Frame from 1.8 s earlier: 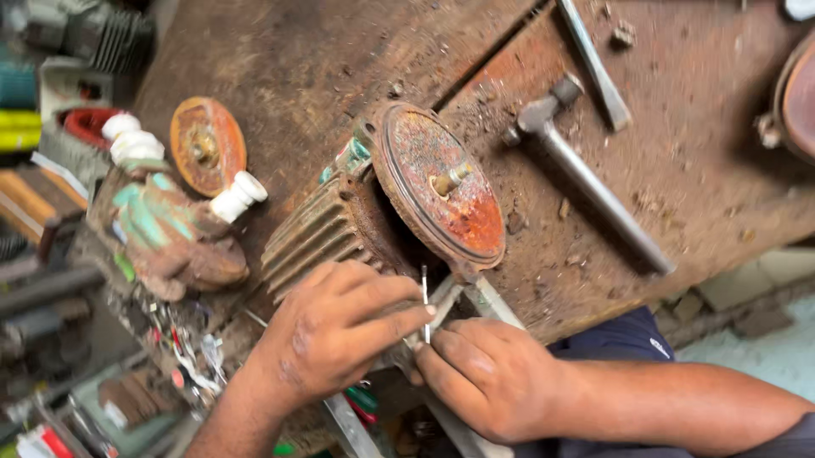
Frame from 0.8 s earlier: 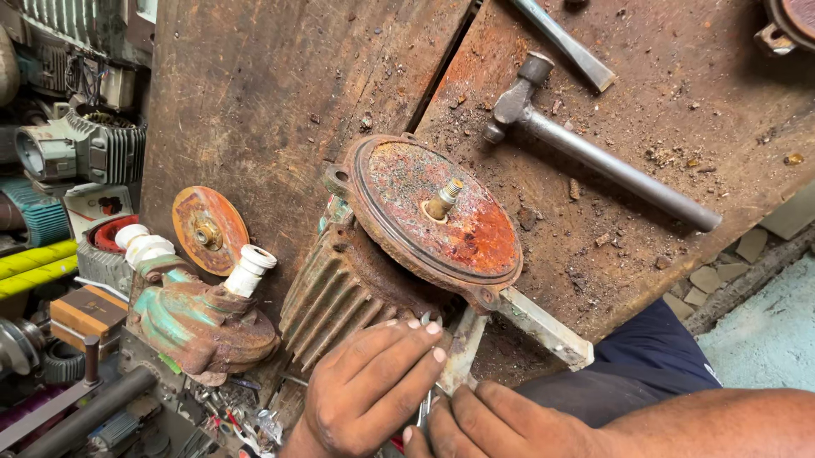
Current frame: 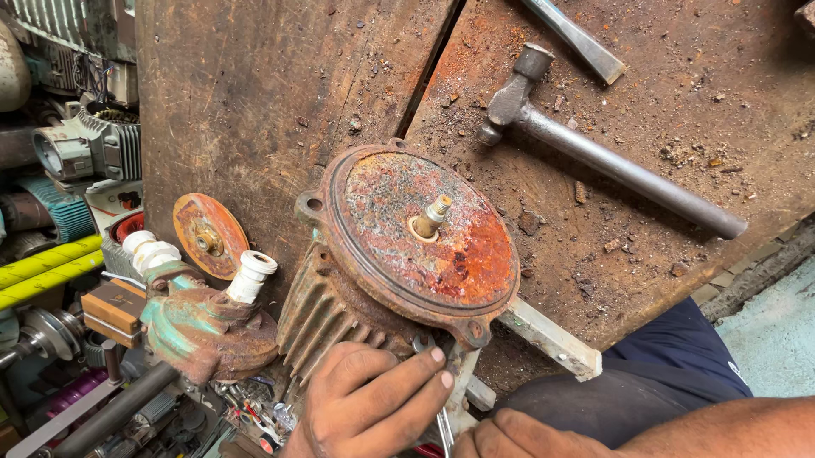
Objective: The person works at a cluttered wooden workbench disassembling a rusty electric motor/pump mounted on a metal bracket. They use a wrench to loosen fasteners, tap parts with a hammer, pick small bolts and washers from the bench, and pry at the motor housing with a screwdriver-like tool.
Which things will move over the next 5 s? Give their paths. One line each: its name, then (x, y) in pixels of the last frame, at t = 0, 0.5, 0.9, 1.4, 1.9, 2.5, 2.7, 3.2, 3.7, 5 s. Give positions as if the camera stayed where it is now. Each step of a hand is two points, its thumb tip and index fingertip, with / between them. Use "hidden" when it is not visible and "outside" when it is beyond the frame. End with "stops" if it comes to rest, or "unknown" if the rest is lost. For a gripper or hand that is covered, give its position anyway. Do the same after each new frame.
small silver open-ended wrench: (441, 415) (437, 411) (447, 418) (451, 418) (477, 402) (470, 401) (466, 400) (467, 392) (461, 397) (442, 409)
ball-peen hammer with metal handle: (605, 162) (605, 162) (590, 160) outside outside outside outside outside outside (759, 342)
left hand: (427, 402)/(445, 375) (422, 398)/(440, 372) (427, 410)/(441, 374) (431, 409)/(438, 391) (441, 381)/(462, 375) (440, 388)/(460, 373) (441, 390)/(455, 373) (441, 380)/(458, 364) (436, 383)/(445, 369) (421, 393)/(431, 373)
right hand: (489, 445)/(474, 436) (527, 406)/(506, 391) (591, 190)/(611, 140) outside outside outside outside outside outside (741, 374)/(751, 330)

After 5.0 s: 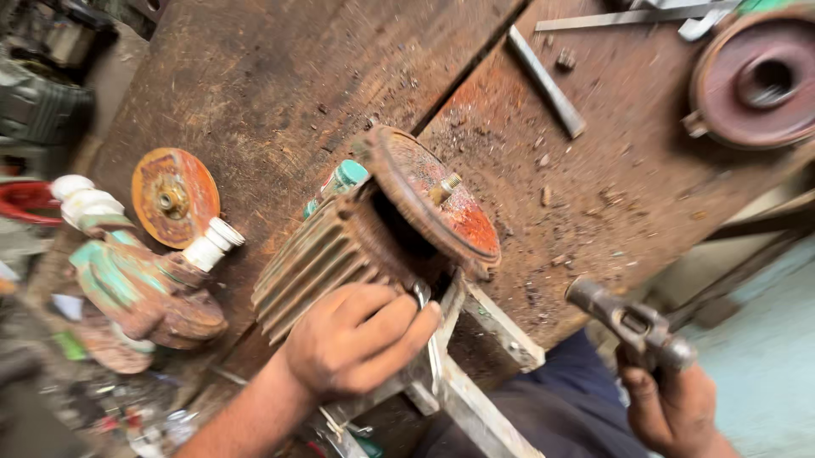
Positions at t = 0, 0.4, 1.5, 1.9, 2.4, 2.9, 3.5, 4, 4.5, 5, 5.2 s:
small silver open-ended wrench: (432, 343) (426, 356) (413, 347) (413, 353) (413, 348) (408, 353) (412, 356) (416, 348) (404, 349) (393, 357) (387, 359)
ball-peen hammer with metal handle: (647, 338) (588, 336) (652, 432) (650, 434) outside (616, 422) (614, 409) (638, 419) (643, 432) (551, 414) (546, 364)
left hand: (410, 334)/(430, 308) (409, 342)/(427, 313) (393, 339)/(417, 309) (391, 337)/(416, 310) (390, 331)/(415, 306) (395, 336)/(415, 312) (396, 335)/(414, 309) (397, 326)/(419, 304) (388, 323)/(411, 302) (375, 343)/(401, 311) (373, 349)/(399, 315)
right hand: (632, 371)/(639, 339) (585, 361)/(591, 340) (541, 427)/(520, 419) (540, 436)/(534, 421) (554, 424)/(525, 415) (546, 452)/(536, 443) (510, 440)/(522, 437) (553, 445)/(520, 429) (535, 430)/(515, 422) (566, 439)/(558, 378) (550, 393)/(545, 348)

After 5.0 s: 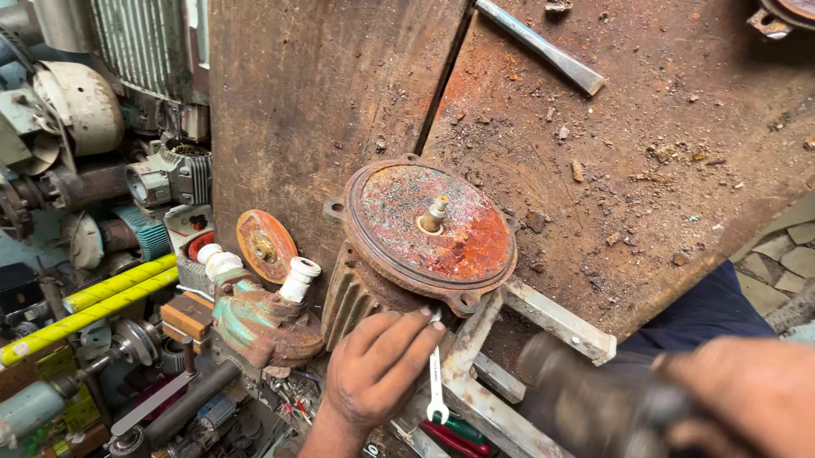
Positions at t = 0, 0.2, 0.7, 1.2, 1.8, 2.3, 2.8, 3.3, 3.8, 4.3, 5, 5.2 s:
small silver open-ended wrench: (436, 369) (429, 373) (431, 382) (364, 389) (375, 348) (384, 287) (382, 286) (391, 265) (394, 266) (393, 258) stops
ball-peen hammer with metal handle: (656, 401) (640, 345) (607, 355) (638, 333) (672, 266) (755, 110) (720, 75) (629, 73) (547, 170) (477, 121) (317, 226) (264, 251)
left hand: (421, 355)/(434, 326) (418, 362)/(433, 330) (416, 372)/(430, 337) (388, 366)/(381, 353) (377, 346)/(372, 316) (396, 278)/(390, 284) (395, 277)/(390, 290) (413, 257)/(404, 282) (421, 261)/(411, 276) (423, 254)/(418, 277) (423, 247)/(413, 266) (420, 255)/(417, 276)
right hand: (680, 429)/(661, 359) (648, 379)/(637, 327) (617, 383)/(606, 331) (642, 368)/(634, 317) (689, 302)/(668, 253) (792, 151)/(746, 99) (757, 116)/(712, 63) (683, 108)/(618, 60) (581, 205)/(544, 175) (523, 164)/(466, 102) (355, 234)/(304, 231) (303, 254)/(215, 262)

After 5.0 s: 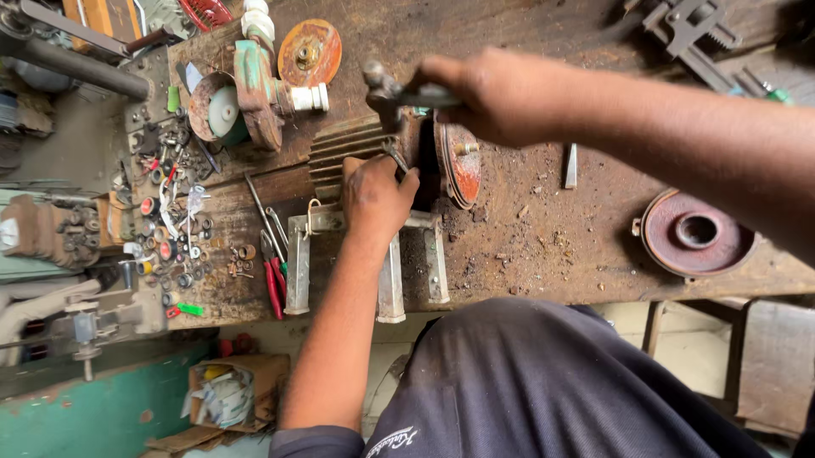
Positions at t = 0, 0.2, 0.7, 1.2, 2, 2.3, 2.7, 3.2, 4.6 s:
small silver open-ended wrench: (396, 156) (394, 159) (382, 166) (383, 169) (436, 172) (449, 169) (458, 172) (483, 180) (490, 205)
ball-peen hammer with metal handle: (433, 97) (431, 77) (524, 149) (568, 199) (544, 274) (548, 296) (530, 298) (522, 299) (516, 276)
left hand: (418, 174)/(399, 178) (412, 175)/(395, 184) (403, 178)/(394, 176) (403, 185)/(400, 175) (429, 195)/(439, 182) (432, 192)/(445, 182) (446, 196)/(448, 183) (467, 197)/(476, 183) (468, 209)/(487, 202)
right hand: (442, 121)/(423, 91) (438, 98)/(411, 53) (516, 176)/(514, 141) (561, 220)/(563, 188) (528, 292)/(552, 256) (531, 312)/(560, 281) (515, 314)/(545, 284) (505, 315)/(535, 286) (499, 294)/(526, 268)

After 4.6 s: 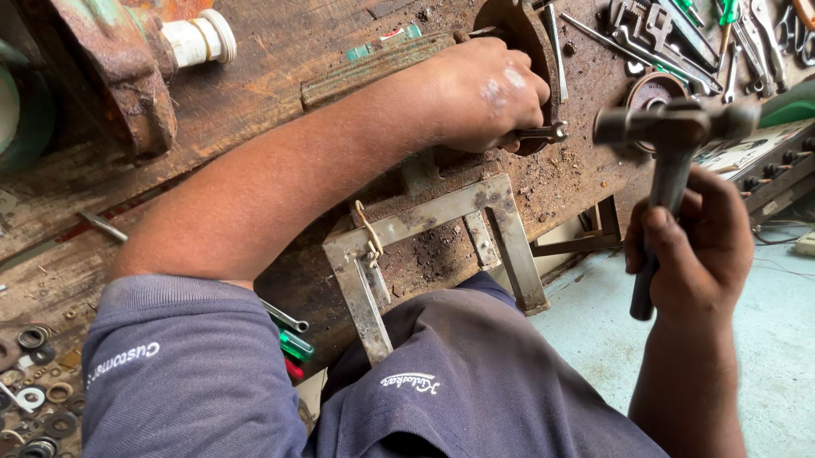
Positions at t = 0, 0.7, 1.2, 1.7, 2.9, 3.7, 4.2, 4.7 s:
small silver open-ended wrench: (535, 134) (524, 141) (528, 168) (518, 125) (513, 107) (523, 120) (532, 141) (525, 161)
ball-peen hammer with metal handle: (666, 191) (588, 118) (562, 172) (553, 69) (534, 40) (554, 59) (592, 120) (576, 169)
left hand: (509, 146)/(521, 132) (492, 123)/(518, 128) (505, 136)/(517, 119) (495, 117)/(519, 122) (512, 128)/(513, 105) (512, 137)/(508, 111) (489, 119)/(515, 134) (497, 126)/(510, 134)
right hand: (655, 215)/(671, 179) (551, 139)/(566, 115) (536, 192)/(555, 145) (542, 110)/(544, 70) (522, 46)/(522, 34) (544, 73)/(547, 60) (577, 138)/(588, 124) (551, 190)/(565, 166)

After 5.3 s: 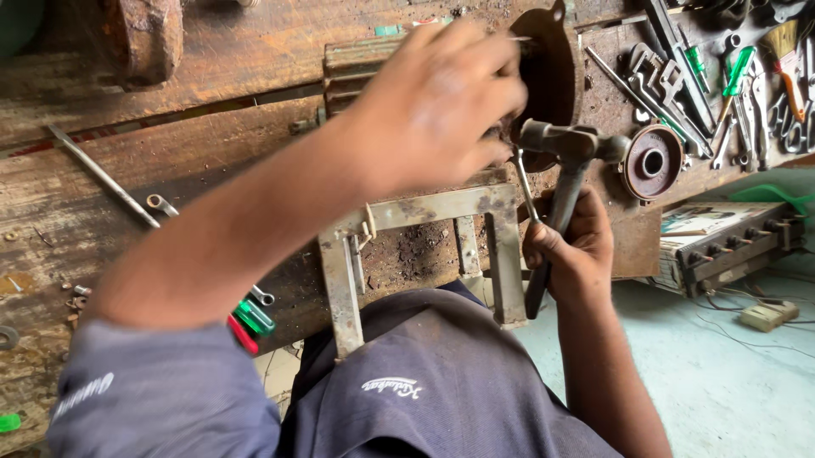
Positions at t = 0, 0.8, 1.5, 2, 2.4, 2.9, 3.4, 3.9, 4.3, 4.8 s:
small silver open-ended wrench: (526, 188) (490, 174) (454, 160) (448, 168) (458, 164) (462, 161) (456, 155) (474, 145) (454, 140) (457, 143)
ball-peen hammer with metal handle: (563, 206) (519, 149) (576, 126) (565, 131) (562, 131) (561, 130) (574, 159) (503, 225) (477, 228) (475, 220)
left hand: (497, 158)/(496, 110) (493, 169)/(498, 145) (459, 156)/(446, 167) (451, 176)/(440, 182) (460, 180)/(451, 183) (463, 171)/(454, 179) (453, 172)/(444, 165) (466, 164)/(466, 160) (449, 157)/(438, 153) (455, 160)/(443, 154)
right hand: (535, 225)/(553, 197) (500, 163)/(499, 135) (574, 126)/(560, 125) (559, 139)/(547, 129) (558, 141)/(543, 128) (556, 142)/(543, 127) (575, 176)/(562, 151) (510, 249)/(501, 204) (487, 241)/(466, 202) (479, 231)/(472, 175)

